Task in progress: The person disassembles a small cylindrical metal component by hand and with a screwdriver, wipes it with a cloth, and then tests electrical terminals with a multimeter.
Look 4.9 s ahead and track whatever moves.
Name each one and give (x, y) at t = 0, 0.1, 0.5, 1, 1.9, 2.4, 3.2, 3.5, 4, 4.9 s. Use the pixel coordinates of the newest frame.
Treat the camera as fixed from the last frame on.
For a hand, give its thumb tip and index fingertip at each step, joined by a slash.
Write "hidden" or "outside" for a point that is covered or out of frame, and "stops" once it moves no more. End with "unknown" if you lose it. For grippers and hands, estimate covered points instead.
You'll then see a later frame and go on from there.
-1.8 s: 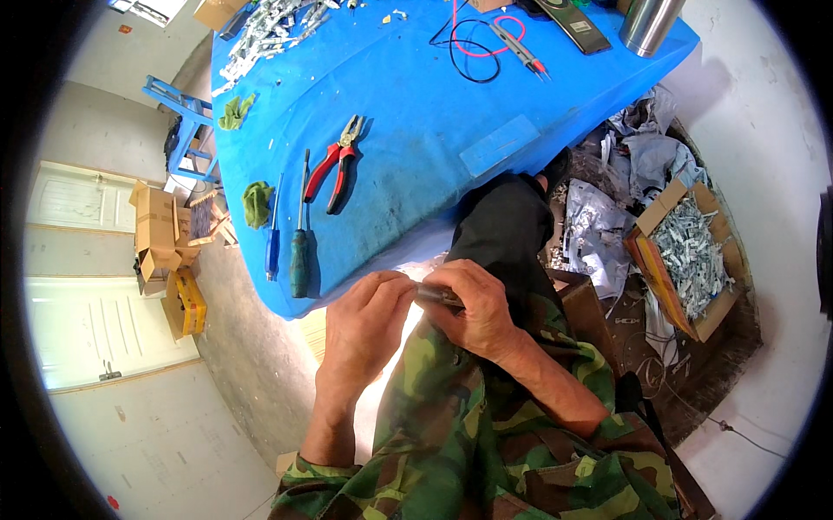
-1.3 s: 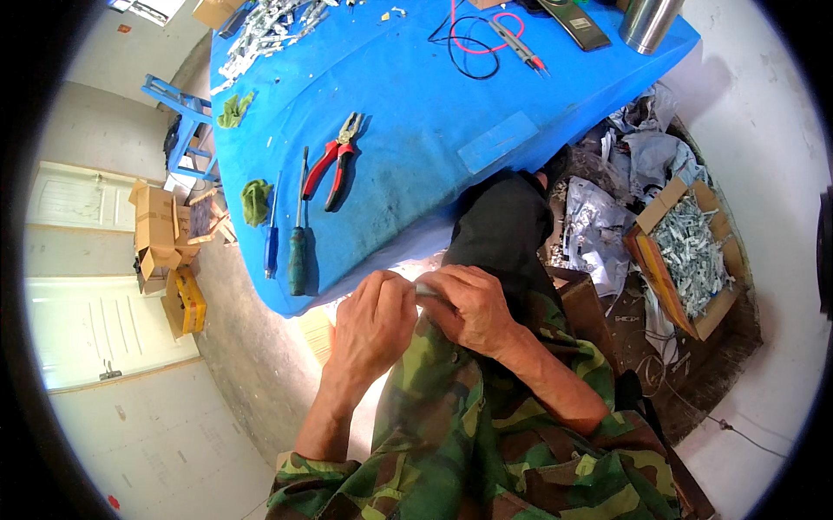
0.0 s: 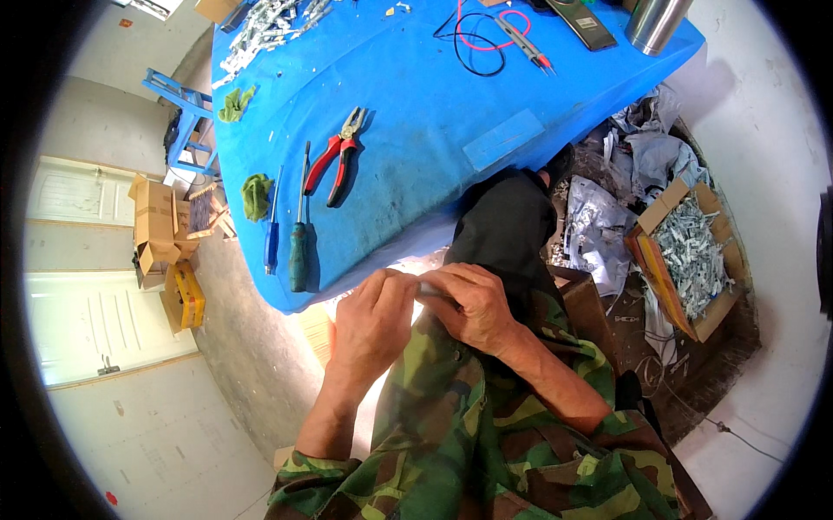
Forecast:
small cylindrical metal component: (429, 289) (429, 289) (429, 288) (427, 289) (452, 266) (483, 268) (531, 305) (549, 332) (544, 372) (456, 378)
white tapered plastic insert: hidden hidden hidden hidden hidden hidden (487, 331) (495, 358) (496, 391) (435, 383)
left hand: (409, 288)/(409, 284) (408, 286)/(408, 282) (403, 279)/(410, 285) (407, 289)/(402, 283) (359, 301)/(357, 303) (385, 304)/(379, 301) (485, 336)/(487, 321) (482, 354)/(485, 346) (478, 383)/(489, 378) (429, 385)/(426, 377)
right hand: (425, 300)/(426, 279) (425, 299)/(426, 278) (430, 295)/(429, 273) (431, 295)/(426, 274) (441, 285)/(438, 265) (481, 283)/(467, 257) (550, 297)/(536, 277) (574, 341)/(562, 306) (575, 375)/(559, 347) (477, 378)/(463, 360)

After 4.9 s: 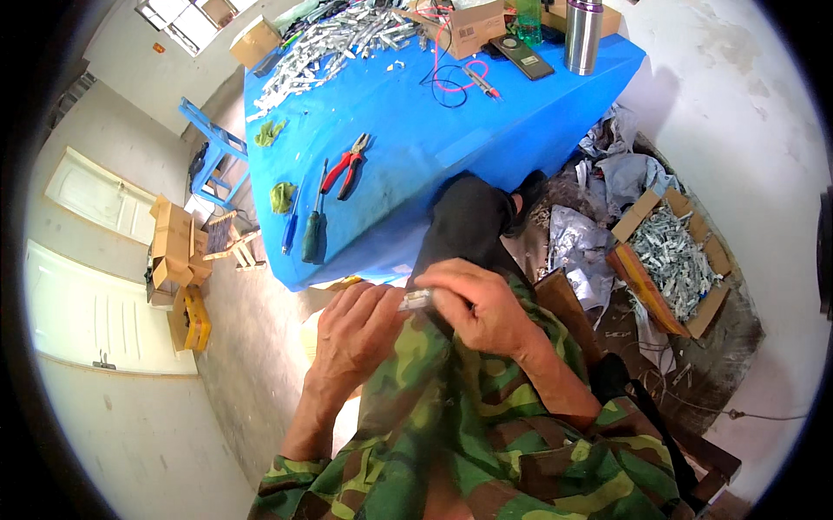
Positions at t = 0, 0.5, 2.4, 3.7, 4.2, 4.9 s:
small cylindrical metal component: (422, 299) (419, 302) (414, 273) (422, 276) (413, 292) (407, 288)
white tapered plastic insert: (405, 303) (401, 306) (402, 274) (401, 277) (397, 297) (396, 292)
left hand: (402, 314)/(397, 295) (402, 315)/(393, 304) (404, 282)/(401, 294) (399, 285)/(403, 282) (398, 309)/(395, 300) (396, 304)/(391, 298)
right hand: (438, 295)/(425, 277) (429, 312)/(423, 290) (413, 278)/(424, 272) (416, 283)/(416, 264) (419, 298)/(411, 284) (413, 296)/(409, 281)

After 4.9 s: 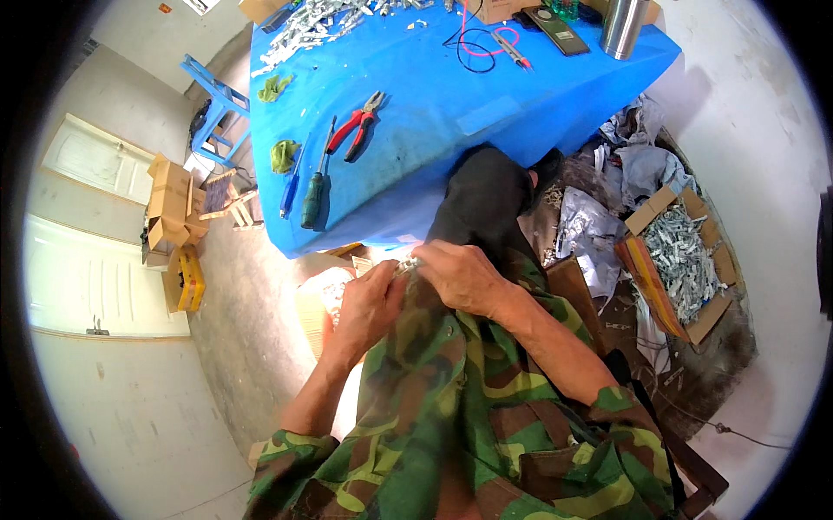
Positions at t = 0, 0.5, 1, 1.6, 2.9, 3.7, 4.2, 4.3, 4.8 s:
small cylindrical metal component: (415, 263) (423, 256) (430, 262) (423, 264) (438, 232) (462, 161) (459, 166) (470, 158) (464, 165)
white tapered plastic insert: (402, 266) (411, 260) (380, 263) (394, 266) (376, 254) (367, 192) (370, 174) stops
left hand: (402, 280)/(396, 273) (414, 269)/(407, 272) (386, 266)/(389, 265) (401, 271)/(401, 255) (390, 256)/(385, 248) (380, 195)/(374, 194) (383, 180)/(378, 180) stops
right hand: (421, 272)/(418, 255) (427, 264)/(423, 248) (420, 268)/(420, 251) (423, 267)/(417, 272) (440, 235)/(433, 231) (459, 168)/(462, 153) (459, 168)/(465, 155) (460, 164)/(468, 152) (456, 170)/(466, 157)

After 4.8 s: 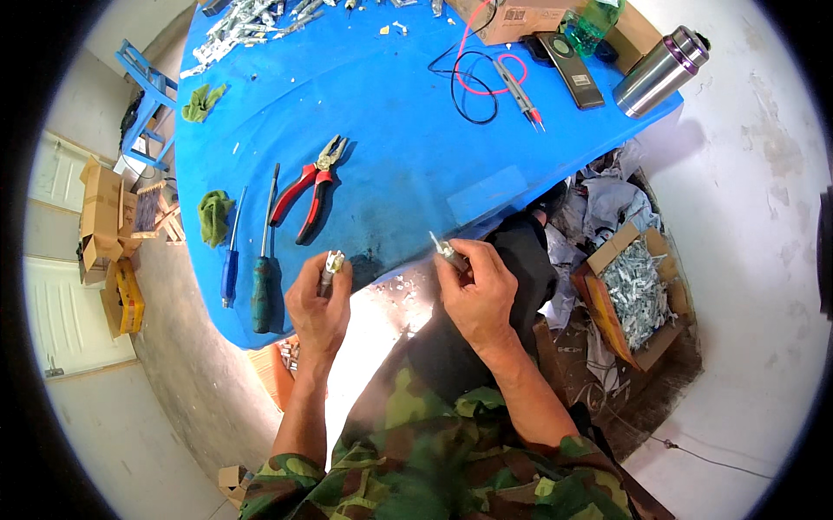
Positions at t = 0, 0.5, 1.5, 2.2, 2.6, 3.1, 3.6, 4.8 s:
small cylindrical metal component: (452, 255) (451, 259) (448, 263) (432, 278) (438, 280) (440, 278) (441, 262) (445, 247)
white tapered plastic insert: (332, 268) (332, 260) (327, 249) stops
left hand: (344, 266)/(337, 261) (338, 264)/(325, 243) (406, 268)/(401, 253) (411, 267)/(406, 269) (406, 271)/(400, 272) (380, 273)/(376, 267) (358, 274)/(354, 267) (356, 272)/(353, 267)
right hand: (441, 259)/(454, 245) (440, 265)/(454, 247) (447, 276)/(442, 253) (433, 288)/(431, 264) (433, 287)/(433, 265) (436, 283)/(445, 261) (434, 270)/(445, 256) (435, 258)/(445, 248)

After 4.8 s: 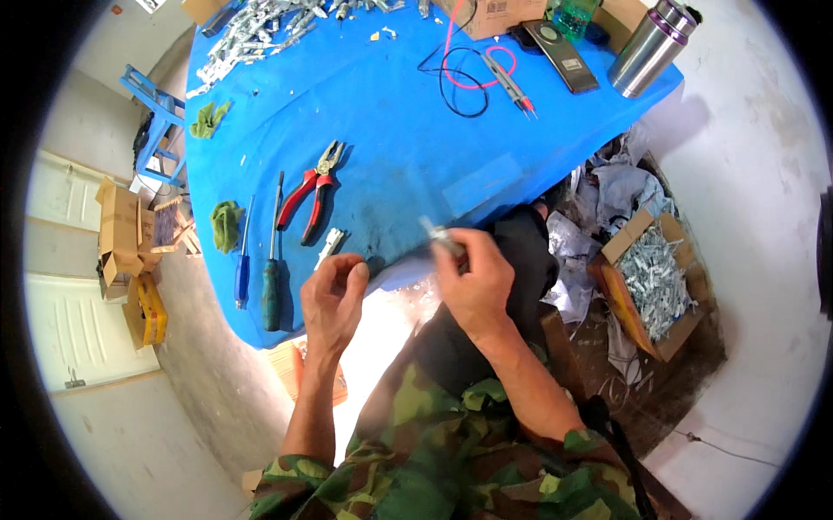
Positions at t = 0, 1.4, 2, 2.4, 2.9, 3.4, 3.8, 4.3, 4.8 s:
small cylindrical metal component: (446, 240) (445, 273) (440, 277) (449, 270) (442, 260) stops
blue-handled screwdriver: (243, 270) (243, 270) (243, 270) (243, 270) (243, 266) (354, 334) (388, 343) (393, 342) (409, 338)
left hand: (361, 268)/(359, 265) (423, 286)/(422, 279) (421, 285)/(418, 277) (374, 281)/(368, 271) (243, 270)/(235, 266) (349, 340)/(346, 323) (387, 351)/(388, 326) (394, 350)/(393, 327) (412, 345)/(410, 316)
right hand: (437, 252)/(446, 241) (448, 282)/(439, 264) (441, 287)/(436, 265) (452, 281)/(448, 261) (446, 265)/(443, 252) (442, 267)/(438, 251) (441, 264)/(441, 249) stops

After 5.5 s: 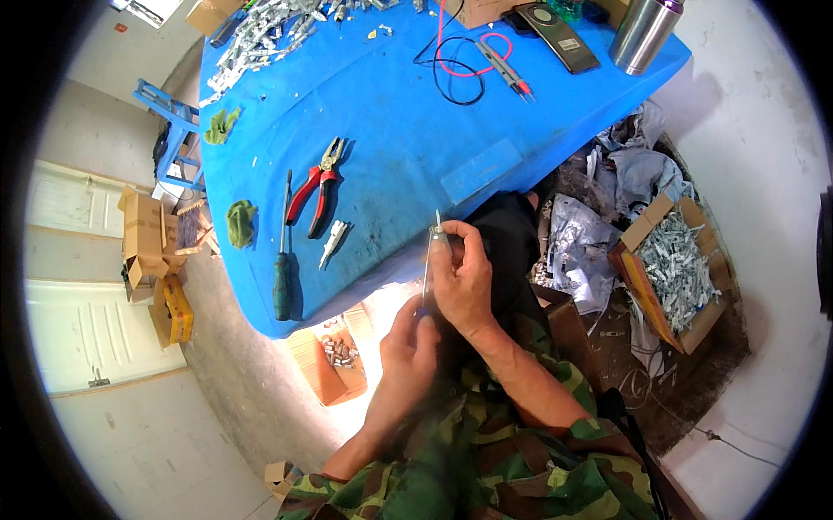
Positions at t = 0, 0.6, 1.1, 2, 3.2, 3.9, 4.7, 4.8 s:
small cylindrical metal component: (439, 238) (452, 238) (467, 252) (469, 244) (439, 286) (435, 291) stops
blue-handled screwdriver: (420, 316) (435, 308) (433, 331) (403, 336) (398, 281) (393, 286) (391, 293) (392, 293)
left hand: (428, 319)/(424, 295) (439, 322)/(436, 295) (438, 331)/(436, 305) (403, 335)/(407, 322) (414, 278)/(412, 276) (409, 284)/(407, 281) (413, 287)/(405, 292) (414, 288)/(406, 292)
right hand: (436, 245)/(442, 230) (450, 245)/(438, 244) (468, 257)/(455, 253) (458, 250)/(461, 240) (429, 293)/(437, 274) (427, 299)/(431, 277) (426, 301)/(427, 283) (426, 302)/(427, 283)

